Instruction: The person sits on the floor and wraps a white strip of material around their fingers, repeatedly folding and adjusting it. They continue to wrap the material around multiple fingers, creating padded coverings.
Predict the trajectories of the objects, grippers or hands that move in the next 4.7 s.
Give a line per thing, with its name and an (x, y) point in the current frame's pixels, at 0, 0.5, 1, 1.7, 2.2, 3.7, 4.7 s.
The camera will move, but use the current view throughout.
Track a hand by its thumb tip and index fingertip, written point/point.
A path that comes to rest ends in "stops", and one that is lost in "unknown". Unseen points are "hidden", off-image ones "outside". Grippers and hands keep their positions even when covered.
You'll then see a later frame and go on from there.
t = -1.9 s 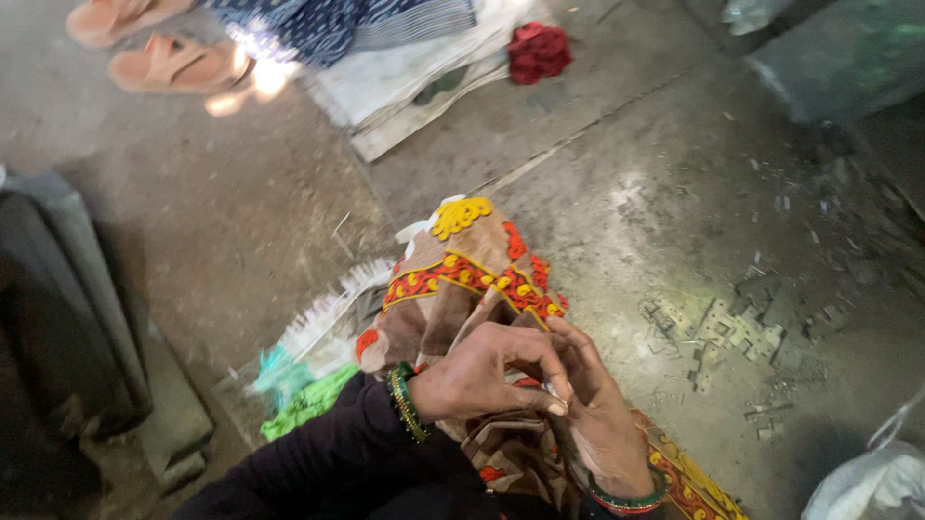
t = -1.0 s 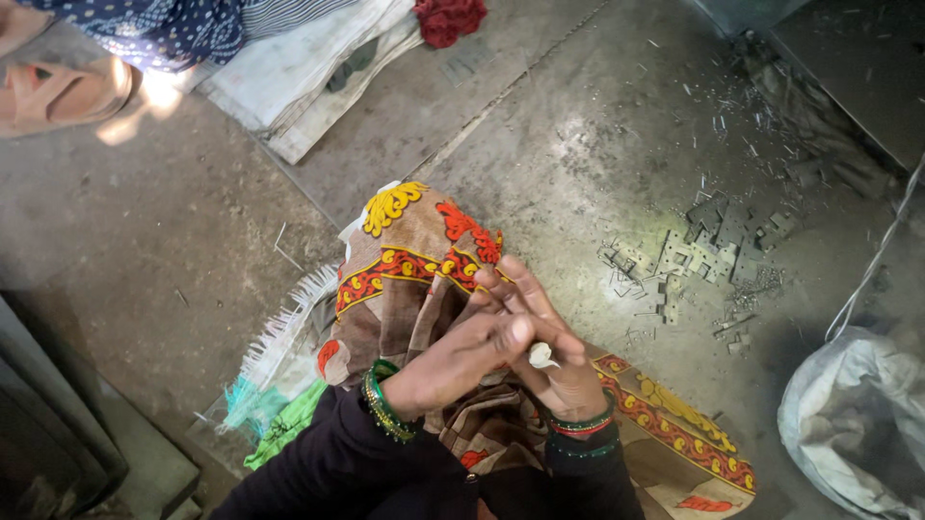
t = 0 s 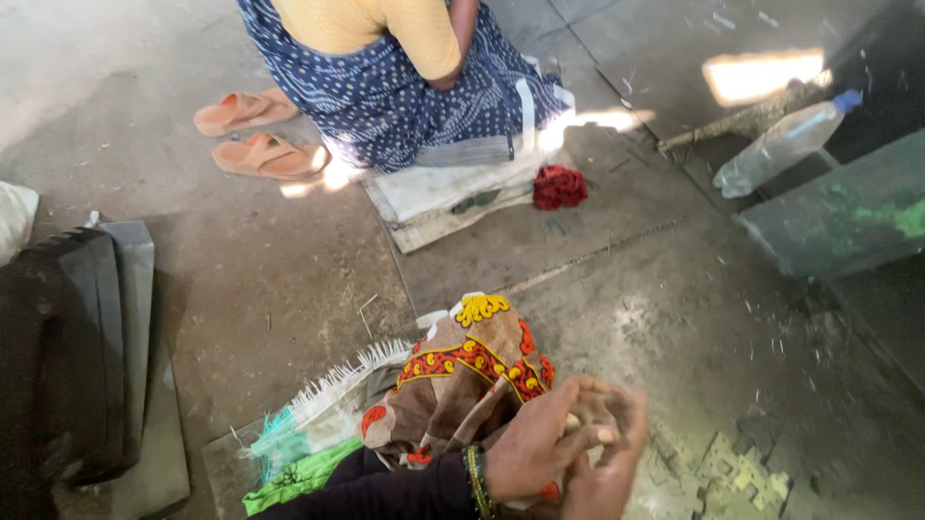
white tape strip: (432, 321) (432, 321) (432, 321) (432, 321) (432, 321) (465, 290) (525, 352)
left hand: (605, 433)/(608, 397) (547, 454)/(534, 453) (577, 354)/(613, 367) (624, 443)/(636, 396) (402, 300)/(402, 279) (445, 297)/(448, 291) (528, 343)/(523, 326)
right hand: (573, 429)/(633, 399) (591, 370)/(564, 367) (604, 418)/(631, 373) (612, 440)/(648, 400) (516, 379)/(527, 353) (510, 343)/(522, 303) (562, 404)/(580, 363)

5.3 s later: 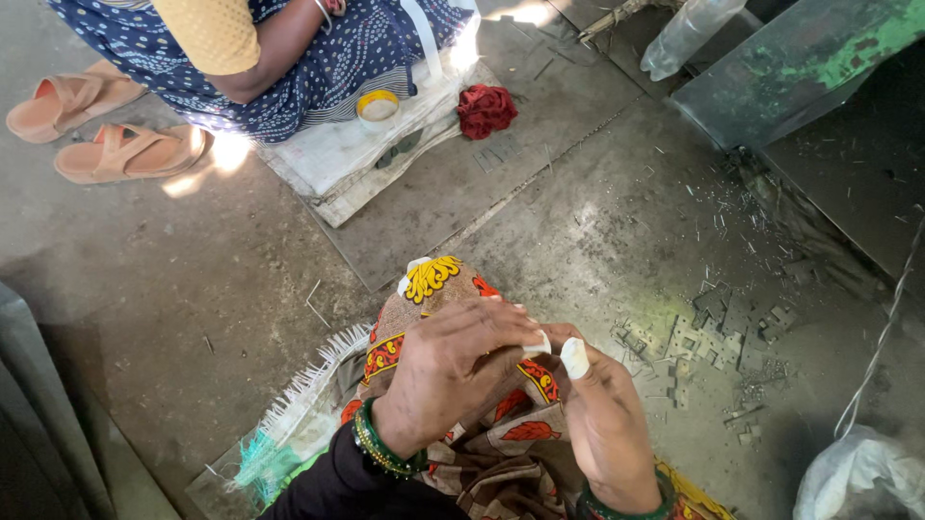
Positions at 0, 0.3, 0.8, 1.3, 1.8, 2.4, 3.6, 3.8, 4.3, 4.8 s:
white tape strip: (536, 344) (534, 357) (542, 370) (526, 353) (520, 359) (585, 389) (562, 370) (551, 377) (535, 382) (558, 361)
left hand: (526, 356)/(533, 332) (529, 375)/(531, 347) (528, 378)/(533, 368) (519, 379)/(535, 317) (525, 383)/(508, 290) (547, 386)/(564, 349) (535, 370)/(558, 331) (535, 375)/(563, 359) (537, 373)/(543, 376) (493, 347)/(498, 334)
right hand: (574, 350)/(529, 342) (571, 364)/(534, 347) (557, 392)/(537, 376) (557, 365)/(533, 343) (549, 392)/(530, 370) (580, 400)/(566, 364) (576, 395)/(563, 367) (570, 402)/(552, 371) (562, 421)/(544, 391) (591, 413)/(559, 377)

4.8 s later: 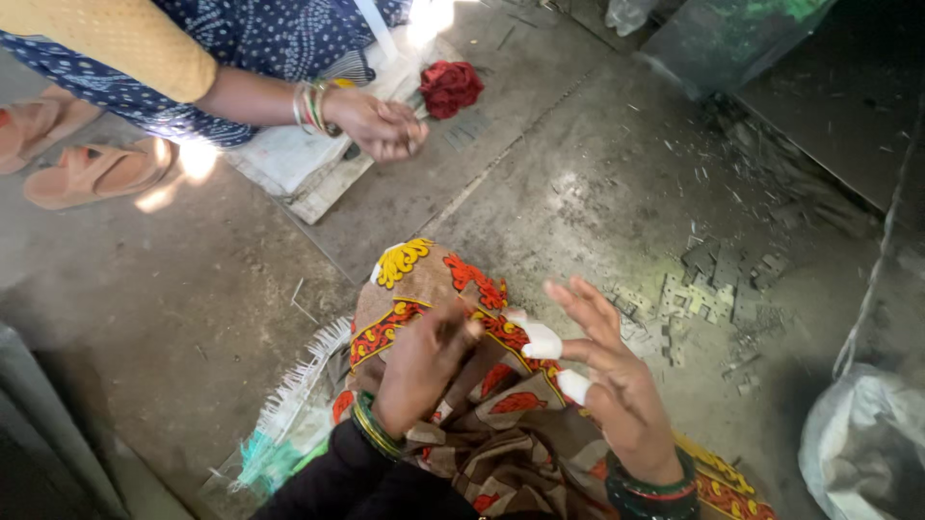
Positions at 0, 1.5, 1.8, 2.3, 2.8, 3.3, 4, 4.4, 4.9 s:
white tape strip: (536, 338) hidden (426, 309) (445, 310) (456, 292) (455, 307) (466, 314) (483, 336) (486, 360)
left hand: (477, 329)/(482, 315) (469, 313)/(466, 309) (475, 320)/(465, 309) (468, 318)/(467, 310) (453, 296)/(442, 301) (457, 305)/(463, 290) (442, 283)/(465, 275) (476, 337)/(490, 319) (475, 347)/(483, 342)
right hand: (573, 388)/(538, 353) (505, 330)/(463, 305) (500, 338)/(460, 307) (473, 353)/(463, 308) (433, 388)/(462, 290) (521, 352)/(460, 306) (567, 312)/(483, 300) (586, 306)/(489, 312) (586, 307)/(494, 329)

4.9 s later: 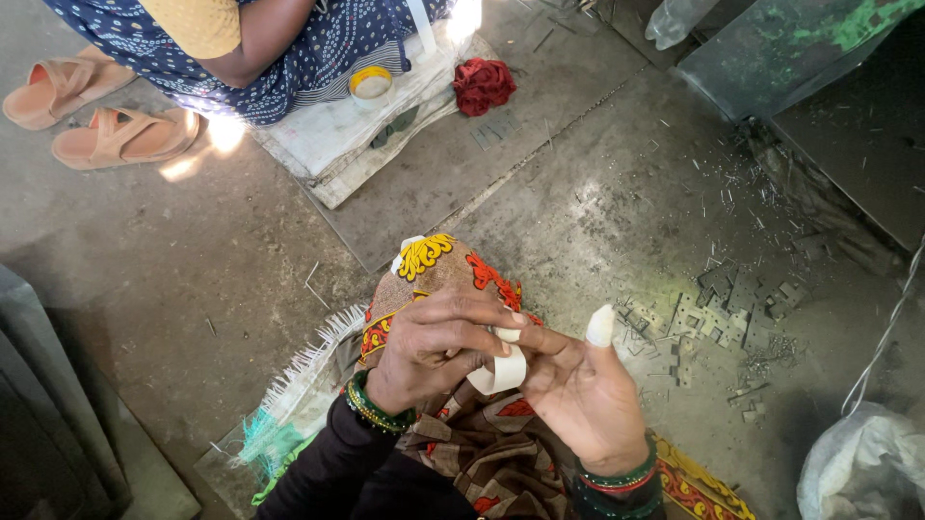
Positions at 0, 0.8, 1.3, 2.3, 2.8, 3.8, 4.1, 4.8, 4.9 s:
white tape strip: (503, 367) (517, 364) (516, 392) (529, 414) (539, 424) (578, 455) (582, 454) (572, 337) (581, 326)
left hand: (493, 353)/(503, 349) (510, 381)/(527, 366) (508, 377)/(526, 369) (523, 403)/(530, 397) (543, 415)/(546, 398) (572, 441)/(592, 434) (568, 448)/(593, 427) (549, 313)/(548, 279) (526, 288)/(516, 255)
right hand: (606, 322)/(512, 337) (600, 330)/(516, 350) (547, 402)/(524, 370) (540, 399)/(532, 381) (556, 415)/(552, 395) (565, 431)/(581, 428) (572, 425)/(593, 432) (593, 383)/(585, 367) (605, 376)/(592, 349)

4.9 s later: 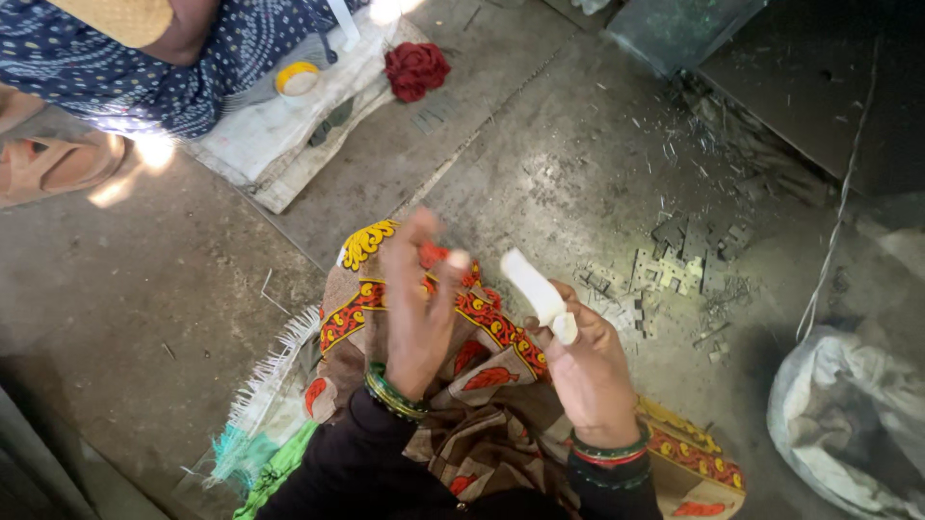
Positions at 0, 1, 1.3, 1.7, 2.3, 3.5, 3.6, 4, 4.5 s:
white tape strip: (533, 286) (529, 319) (507, 300) (528, 313) (533, 317) (579, 361) (582, 352) (571, 345) (561, 322)
left hand: (469, 255)/(455, 224) (527, 318)/(512, 316) (523, 307)/(509, 306) (499, 299)/(525, 275) (522, 301)/(531, 287) (539, 363)/(558, 329) (545, 368)/(566, 337) (540, 342)/(538, 327) (545, 345)/(543, 322)
right hand: (561, 330)/(547, 307) (549, 349)/(519, 321) (557, 364)/(523, 316) (623, 323)/(540, 317) (621, 327)/(543, 320) (568, 373)/(556, 346) (571, 369)/(555, 345) (550, 361)/(541, 336) (547, 355)/(530, 338)

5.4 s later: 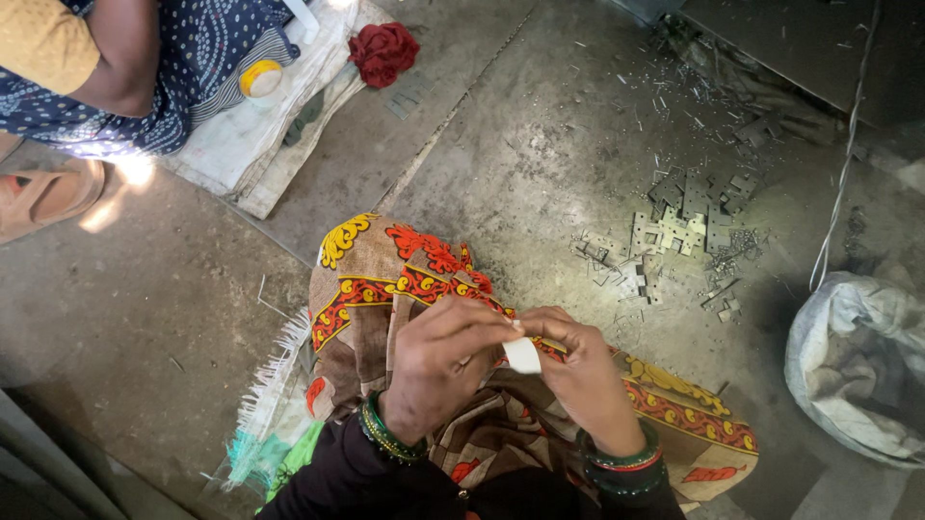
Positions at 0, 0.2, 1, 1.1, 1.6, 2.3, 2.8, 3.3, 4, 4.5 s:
white tape strip: (522, 354) (518, 378) (537, 368) (532, 350) (535, 342) (537, 361) (522, 334) (521, 344) (538, 327) hidden
left hand: (497, 342)/(512, 326) (501, 378)/(519, 358) (522, 359)/(532, 339) (524, 353)/(522, 333) (493, 318)/(502, 310) (528, 382)/(521, 375) (528, 364)/(526, 303) (526, 366)/(507, 271) (518, 357)/(539, 327) (538, 326)/(568, 320)
right hand: (517, 347)/(506, 330) (521, 363)/(510, 341) (522, 377)/(524, 349) (515, 377)/(525, 350) (532, 383)/(528, 369) (546, 384)/(528, 367) (588, 326)/(532, 315) (607, 323)/(531, 346) (630, 335)/(541, 328) (592, 337)/(522, 319)

